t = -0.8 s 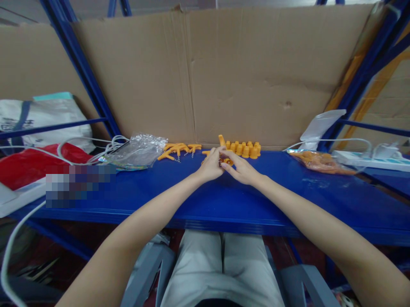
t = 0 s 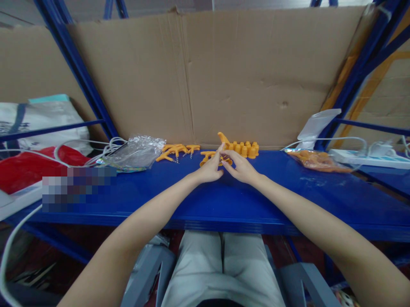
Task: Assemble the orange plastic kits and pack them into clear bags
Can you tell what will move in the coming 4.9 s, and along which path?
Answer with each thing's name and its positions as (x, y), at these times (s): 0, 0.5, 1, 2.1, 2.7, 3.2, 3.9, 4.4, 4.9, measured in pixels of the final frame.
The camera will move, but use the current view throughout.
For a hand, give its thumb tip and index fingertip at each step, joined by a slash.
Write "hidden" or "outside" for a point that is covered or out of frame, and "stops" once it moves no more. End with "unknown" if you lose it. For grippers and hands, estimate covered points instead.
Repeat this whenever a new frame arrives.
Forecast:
orange T-shaped corkscrew handle: (224, 139) (222, 141) (214, 149) (208, 154) stops
orange bell-shaped sleeve: (252, 153) (252, 153) (252, 153) (252, 153) (252, 153) (251, 152) (249, 151) (236, 155) (236, 154)
left hand: (223, 171)/(228, 142) (224, 170)/(226, 143) (214, 158)/(220, 152) (210, 157)/(211, 151) (207, 153)/(205, 148) stops
right hand: (223, 162)/(217, 154) (222, 163)/(220, 153) (231, 157)/(222, 153) (232, 155)/(232, 156) (256, 154)/(254, 151) (247, 160)/(246, 153) (246, 154)/(245, 150) (237, 160)/(230, 147) (237, 158)/(229, 149)

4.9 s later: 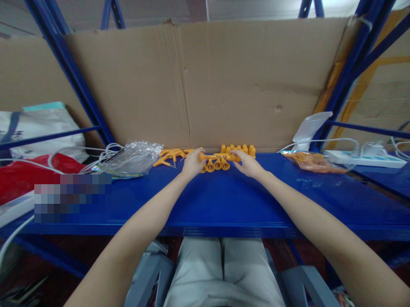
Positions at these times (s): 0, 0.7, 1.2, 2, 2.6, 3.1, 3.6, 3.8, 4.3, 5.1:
orange bell-shaped sleeve: (233, 158) (232, 158) (232, 158) (227, 157) stops
left hand: (203, 159)/(205, 153) (208, 158)/(207, 154) (208, 158)/(206, 154) (215, 158)/(209, 157) (213, 156)/(207, 155) (213, 157)/(208, 155) (215, 157)/(209, 157) (216, 158)/(210, 158) (216, 158)/(211, 157) (209, 161)/(210, 155)
right hand: (234, 162)/(227, 152) (234, 161)/(227, 154) (234, 161)/(227, 154) (229, 162)/(221, 154) (228, 156)/(228, 156) (226, 157)/(231, 156) (229, 153)/(229, 155) (229, 151)/(231, 162) (229, 151)/(231, 164) (229, 155)/(233, 161)

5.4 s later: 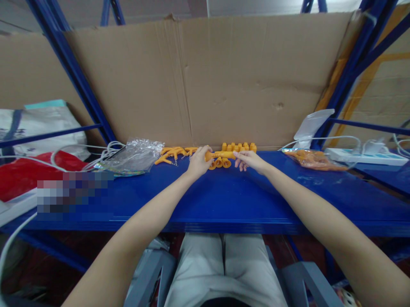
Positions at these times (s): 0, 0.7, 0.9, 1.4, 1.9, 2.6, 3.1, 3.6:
orange T-shaped corkscrew handle: (209, 155) (189, 151) (189, 153) (197, 158) (199, 159) hidden hidden hidden
orange bell-shaped sleeve: (227, 154) (198, 157) (195, 163) (197, 169) (197, 169) (202, 171) (205, 171) (208, 171)
assembled orange corkscrew: hidden (205, 164) (205, 164) (205, 164) (205, 164) (210, 166) (211, 166) (216, 167)
assembled orange corkscrew: (212, 165) (212, 165) (212, 165) (212, 165) (212, 165) (217, 162) (218, 162) (223, 164)
assembled orange corkscrew: (226, 163) (226, 163) (226, 163) (226, 163) (227, 161) (227, 155) (227, 155) hidden
left hand: (210, 159)/(212, 153) (186, 153)/(188, 148) (187, 155)/(190, 151) (194, 156)/(200, 153) (195, 155)/(198, 154) (208, 161)/(207, 164) (206, 173)/(213, 164) (211, 170)/(213, 165)
right hand: (230, 152)/(234, 160) (234, 161)/(235, 165) (233, 162)/(234, 165) (231, 166)/(227, 162) (226, 169)/(220, 160) (219, 175)/(213, 164) (221, 173)/(215, 163) (223, 171)/(219, 165)

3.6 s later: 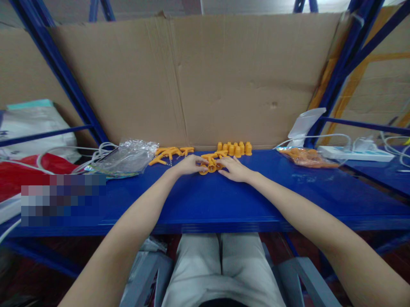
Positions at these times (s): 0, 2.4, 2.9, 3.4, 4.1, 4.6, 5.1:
orange T-shaped corkscrew handle: hidden (207, 161) (207, 161) (207, 161) (207, 161) (210, 163) (219, 166)
orange bell-shaped sleeve: (203, 171) (214, 171) (214, 171) (214, 171) (214, 171) (217, 170) (230, 172)
assembled orange corkscrew: (211, 166) (221, 166) (221, 166) (221, 166) (221, 166) hidden hidden
clear plastic bag with printed header: (128, 159) hidden (172, 152) (180, 165) (176, 164) (176, 165) (181, 164)
right hand: (219, 171)/(214, 164) (227, 166)/(221, 162) (227, 166)/(222, 162) (227, 167)/(222, 162) (226, 168)/(216, 160) (211, 175)/(216, 169) (228, 173)/(227, 167)

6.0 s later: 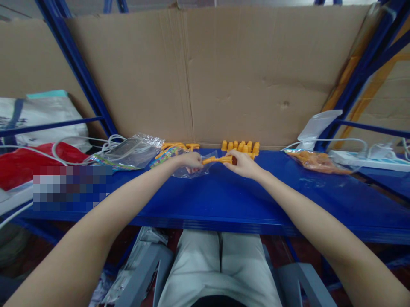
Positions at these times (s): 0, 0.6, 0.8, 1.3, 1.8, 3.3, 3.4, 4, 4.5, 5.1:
orange T-shaped corkscrew handle: (210, 159) (206, 166) (204, 168) (201, 173) (190, 174) (182, 170) hidden hidden hidden hidden
orange bell-shaped sleeve: (227, 159) (226, 164) (226, 164) (221, 172) (210, 174) (194, 173) (194, 174) (189, 178) stops
clear plastic bag with printed header: (184, 164) (197, 167) (199, 168) (196, 169) (193, 169) (196, 166) (197, 166) (195, 170) stops
left hand: (203, 170)/(201, 172) (218, 163)/(214, 166) (221, 161)/(218, 163) (194, 154)/(187, 160) (177, 166)/(171, 169) (185, 155)/(186, 152) (193, 155)/(192, 150) (197, 156)/(194, 151) (192, 156)/(190, 152) (192, 155)/(189, 151)
right hand: (225, 161)/(224, 156) (224, 167)/(218, 161) (223, 167)/(219, 163) (219, 176)/(214, 172) (209, 178)/(202, 170) (194, 174)/(189, 170) (195, 174)/(190, 170) (203, 176)/(196, 174) (239, 166)/(244, 166) (246, 160)/(244, 157)

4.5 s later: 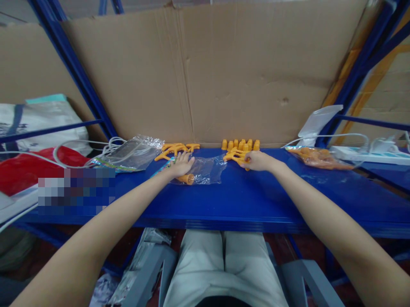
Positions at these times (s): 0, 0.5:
right hand: (239, 164)/(245, 165) (247, 159)/(245, 156)

